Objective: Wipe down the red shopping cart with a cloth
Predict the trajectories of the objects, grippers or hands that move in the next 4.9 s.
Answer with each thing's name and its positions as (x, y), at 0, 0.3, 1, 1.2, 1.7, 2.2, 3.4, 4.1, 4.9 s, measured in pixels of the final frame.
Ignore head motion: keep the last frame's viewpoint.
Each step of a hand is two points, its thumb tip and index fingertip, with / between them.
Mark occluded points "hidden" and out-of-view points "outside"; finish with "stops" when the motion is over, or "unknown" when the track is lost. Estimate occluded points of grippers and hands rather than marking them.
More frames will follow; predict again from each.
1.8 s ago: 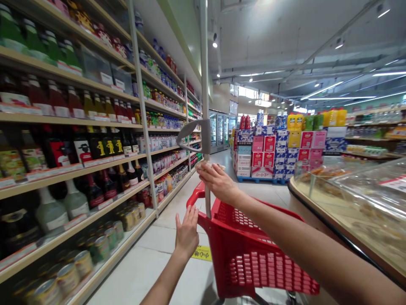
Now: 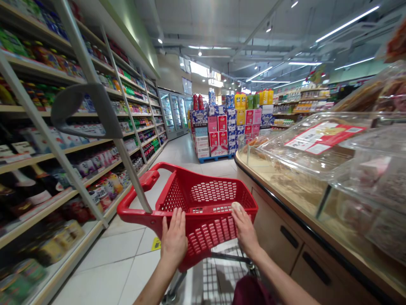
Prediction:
off-white cloth: (236, 207) (242, 206) (245, 206) (221, 209) (239, 205) (214, 210) (184, 229) (190, 232) (191, 230)
left hand: (182, 233)/(184, 212) (182, 235)/(184, 213) (185, 237)/(186, 214) (185, 237)/(187, 214) (184, 236)/(186, 216) (186, 236)/(187, 216) (175, 225)/(182, 213) stops
right hand: (246, 221)/(236, 208) (246, 221)/(237, 208) (244, 220)/(234, 206) (236, 223)/(223, 211) (237, 221)/(228, 207) (224, 224)/(212, 212) (219, 227)/(214, 216) (225, 226)/(221, 216) (233, 224)/(228, 214)

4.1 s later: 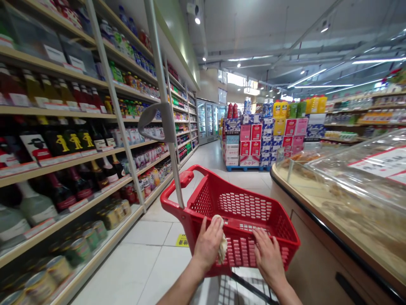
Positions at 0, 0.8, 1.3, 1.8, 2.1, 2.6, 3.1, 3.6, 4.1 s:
off-white cloth: (221, 237) (221, 236) (199, 219) (206, 220) (202, 218) (211, 223) (223, 235) (203, 222) (211, 224)
left hand: (209, 228)/(216, 218) (209, 227)/(217, 217) (200, 219)/(207, 209) (204, 221)/(210, 210) (203, 220)/(210, 209) (207, 222)/(214, 211) (209, 224)/(218, 214) (201, 222)/(208, 211) (206, 223)/(214, 212)
right hand: (257, 243)/(252, 231) (266, 244)/(259, 231) (267, 245)/(260, 231) stops

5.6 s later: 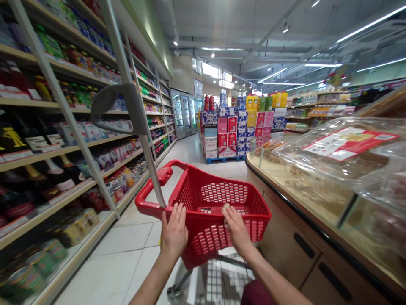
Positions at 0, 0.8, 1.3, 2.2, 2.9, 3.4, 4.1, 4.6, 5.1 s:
off-white cloth: (226, 209) (261, 243) (249, 225) (217, 228) (196, 223) (173, 242) (146, 194) (142, 163) (143, 145)
left hand: (184, 225)/(187, 207) (186, 224)/(187, 206) (184, 227)/(186, 208) (180, 234)/(186, 211) (172, 247)/(179, 224) (153, 256)/(159, 230) (142, 220)/(150, 197) (144, 225)/(150, 199) (144, 226)/(151, 200)
right hand: (235, 224)/(226, 210) (269, 250)/(258, 234) (255, 244)/(248, 230) (223, 243)/(214, 235) (200, 242)/(190, 235) (174, 248)/(164, 242) (150, 202)/(142, 200) (154, 180)/(142, 176) (157, 176)/(143, 171)

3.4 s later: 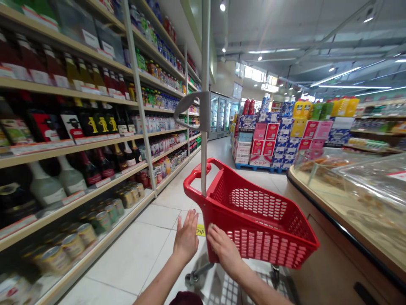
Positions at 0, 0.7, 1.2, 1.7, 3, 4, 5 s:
off-white cloth: (210, 229) (194, 181) (197, 153) (201, 139) (216, 194) (315, 234) (276, 231)
left hand: (191, 235)/(197, 214) (186, 201)/(193, 184) (188, 206)/(194, 186) (188, 208)/(194, 187) (190, 207)/(195, 187) (219, 216)/(223, 198) (215, 216)/(221, 198)
right hand: (211, 235)/(203, 226) (197, 188)/(190, 185) (204, 170)/(195, 164) (209, 167)/(198, 160) (221, 201)/(212, 189) (305, 239)/(297, 223) (281, 247)/(273, 234)

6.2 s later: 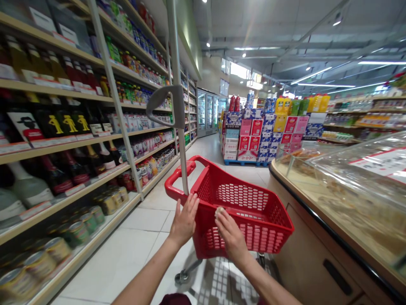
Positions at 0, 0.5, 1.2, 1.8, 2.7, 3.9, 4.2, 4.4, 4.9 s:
off-white cloth: (219, 213) (207, 204) (189, 192) (240, 208) (289, 228) (265, 218) (267, 220) (290, 227) (260, 219)
left hand: (192, 218)/(198, 200) (176, 214)/(183, 193) (168, 210)/(176, 190) (204, 222)/(212, 204) (216, 226)/(218, 207) (220, 230)/(224, 210) stops

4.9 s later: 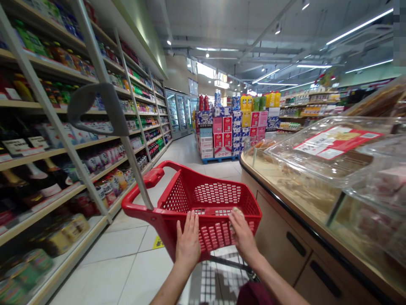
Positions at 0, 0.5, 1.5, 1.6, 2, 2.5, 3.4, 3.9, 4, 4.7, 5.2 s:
off-white cloth: (233, 213) (245, 212) (220, 213) (237, 211) (244, 213) (219, 213) (217, 213) (225, 216) (207, 216) (154, 214) (123, 155)
left hand: (194, 238)/(197, 215) (195, 239)/(198, 216) (195, 239)/(198, 217) (195, 240)/(198, 217) (185, 233)/(188, 212) (181, 234)/(184, 212) (182, 235)/(185, 213) (182, 236)/(185, 214) (182, 237)/(186, 215) (130, 235)/(136, 208) (130, 239)/(136, 209)
right hand: (244, 226)/(235, 213) (244, 226)/(236, 212) (230, 228)/(220, 216) (235, 226)/(226, 212) (239, 224)/(231, 211) (228, 224)/(219, 213) (224, 225)/(214, 214) (222, 224)/(215, 213) (215, 227)/(206, 214) (162, 229)/(151, 217) (130, 189)/(114, 184)

